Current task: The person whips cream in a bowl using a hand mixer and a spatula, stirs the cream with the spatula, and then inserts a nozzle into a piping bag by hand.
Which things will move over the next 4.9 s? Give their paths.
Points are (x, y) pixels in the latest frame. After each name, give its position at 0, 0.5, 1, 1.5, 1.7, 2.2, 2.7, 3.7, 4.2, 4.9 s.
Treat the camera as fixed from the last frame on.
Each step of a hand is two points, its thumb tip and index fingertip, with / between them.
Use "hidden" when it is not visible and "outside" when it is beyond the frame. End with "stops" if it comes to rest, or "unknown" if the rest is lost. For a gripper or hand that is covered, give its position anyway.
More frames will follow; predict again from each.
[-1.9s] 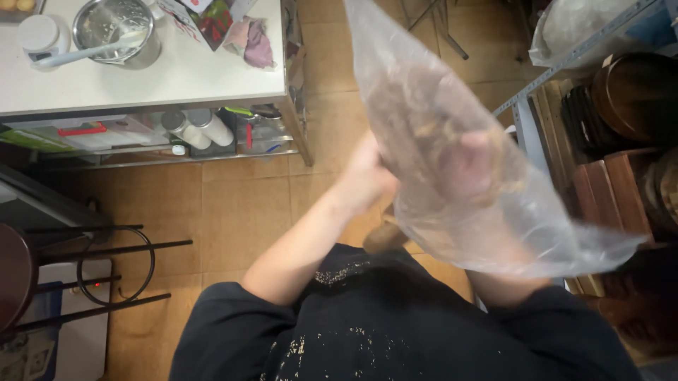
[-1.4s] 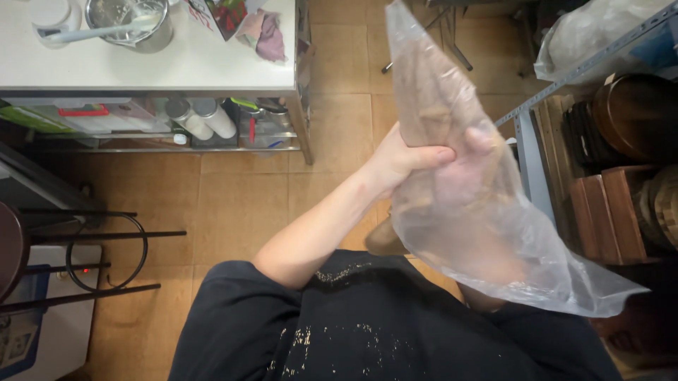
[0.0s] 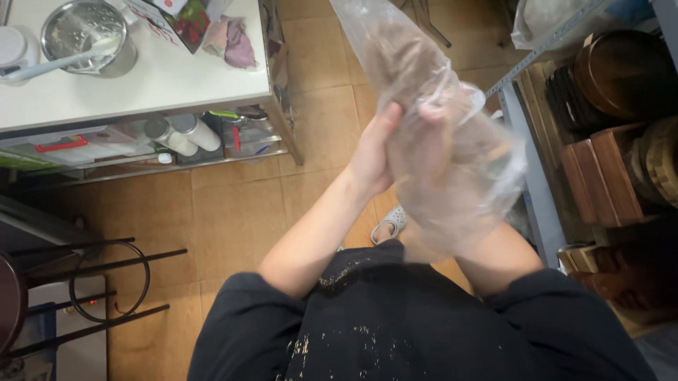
clear plastic piping bag: (440, 143) (394, 152) (393, 162) (375, 173) (399, 194) (410, 125) (379, 129) (353, 163) (365, 181) (426, 214)
brown cloth: (424, 116) (401, 167) (400, 193) (382, 219) (395, 215) (412, 158) (425, 180) (359, 165) (386, 193) (408, 204)
left hand: (392, 103)/(420, 84) (334, 92)/(388, 68) (350, 121)/(386, 112) (354, 118)/(377, 125) (382, 154)/(407, 151) (418, 197)/(369, 128) (343, 175)/(348, 134) (400, 209)/(400, 204) (452, 226)/(448, 222) (425, 186)/(436, 161)
right hand: (427, 122)/(423, 91) (403, 102)/(404, 88) (376, 182)/(366, 139) (379, 193)/(361, 151) (406, 178)/(391, 149) (374, 155)/(373, 121) (421, 148)/(412, 127) (377, 177)/(348, 146) (361, 186)/(350, 159) (428, 155)/(412, 132)

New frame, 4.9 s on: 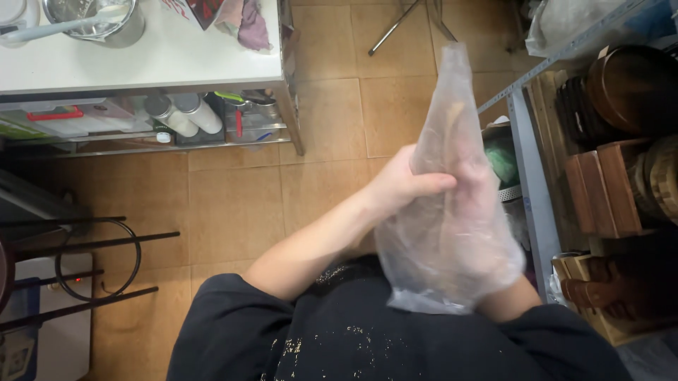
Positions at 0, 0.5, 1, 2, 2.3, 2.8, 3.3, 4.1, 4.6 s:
clear plastic piping bag: (450, 212) (446, 173) (443, 186) (425, 200) (438, 209) (403, 198) (444, 221) (449, 226) (432, 252)
brown cloth: (434, 201) (441, 151) (455, 171) (423, 173) (410, 146) (395, 152) (406, 134) (423, 134) (408, 187)
left hand: (451, 184)/(462, 160) (453, 128)/(462, 116) (457, 142)/(461, 128) (421, 137)/(426, 127) (427, 145)/(431, 132) (411, 128)/(412, 116) (425, 157)/(432, 137) (447, 165)/(452, 148) (368, 91)/(394, 121)
right hand: (462, 152)/(443, 128) (466, 149)/(455, 110) (453, 172)/(444, 144) (413, 190)/(416, 157) (420, 161)/(414, 114) (392, 201)/(407, 146) (445, 180)/(413, 128) (437, 166)/(427, 125) (433, 190)/(424, 155)

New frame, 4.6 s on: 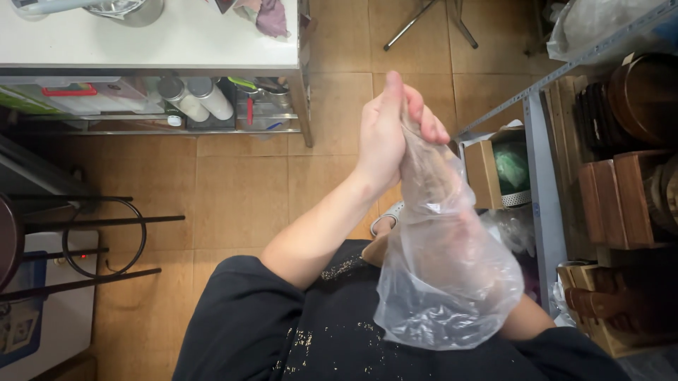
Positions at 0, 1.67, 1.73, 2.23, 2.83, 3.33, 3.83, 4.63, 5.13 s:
clear plastic piping bag: (445, 249) (516, 200) (513, 200) (478, 188) (366, 193) (233, 95) (50, 101) outside outside
brown cloth: (426, 180) outside outside outside stops
left hand: (392, 79)/(416, 113) (538, 138)/(537, 135) (533, 137)/(532, 135) (434, 142)/(437, 137) (296, 165)/(299, 158) (257, 146)/(200, 117) outside outside outside
right hand: (450, 186)/(442, 150) outside outside outside (348, 181)/(350, 168) (218, 95)/(220, 92) (70, 51)/(63, 68) outside outside/(32, 8)

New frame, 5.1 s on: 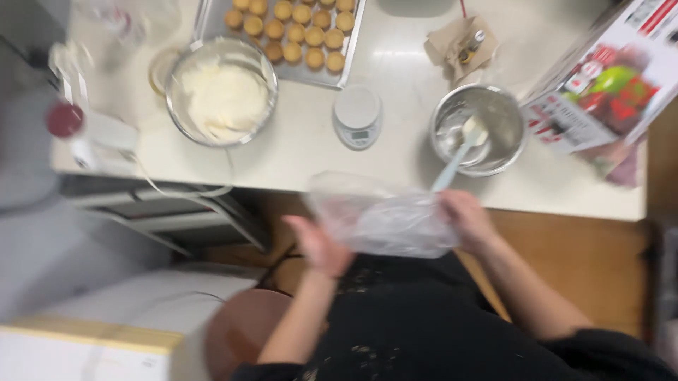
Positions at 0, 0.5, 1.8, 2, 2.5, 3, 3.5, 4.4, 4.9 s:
clear plastic piping bag: (381, 217) (568, 321) outside outside outside outside outside outside outside
left hand: (292, 224)/(336, 199) (554, 319)/(572, 314) outside outside outside outside outside outside outside
right hand: (445, 192)/(437, 199) (611, 373)/(592, 345) outside outside outside outside outside outside outside

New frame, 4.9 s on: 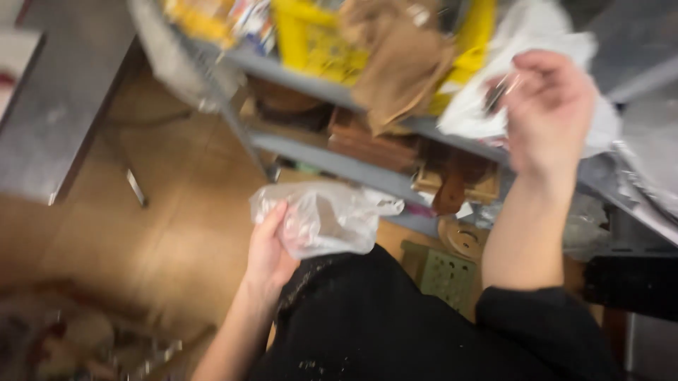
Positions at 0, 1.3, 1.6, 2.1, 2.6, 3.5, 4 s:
clear plastic piping bag: (320, 217) outside outside outside outside outside outside
metal piping nozzle: (500, 93) outside outside outside outside outside outside
left hand: (285, 202)/(296, 197) outside outside outside outside outside outside
right hand: (508, 94)/(521, 67) outside outside outside outside outside outside

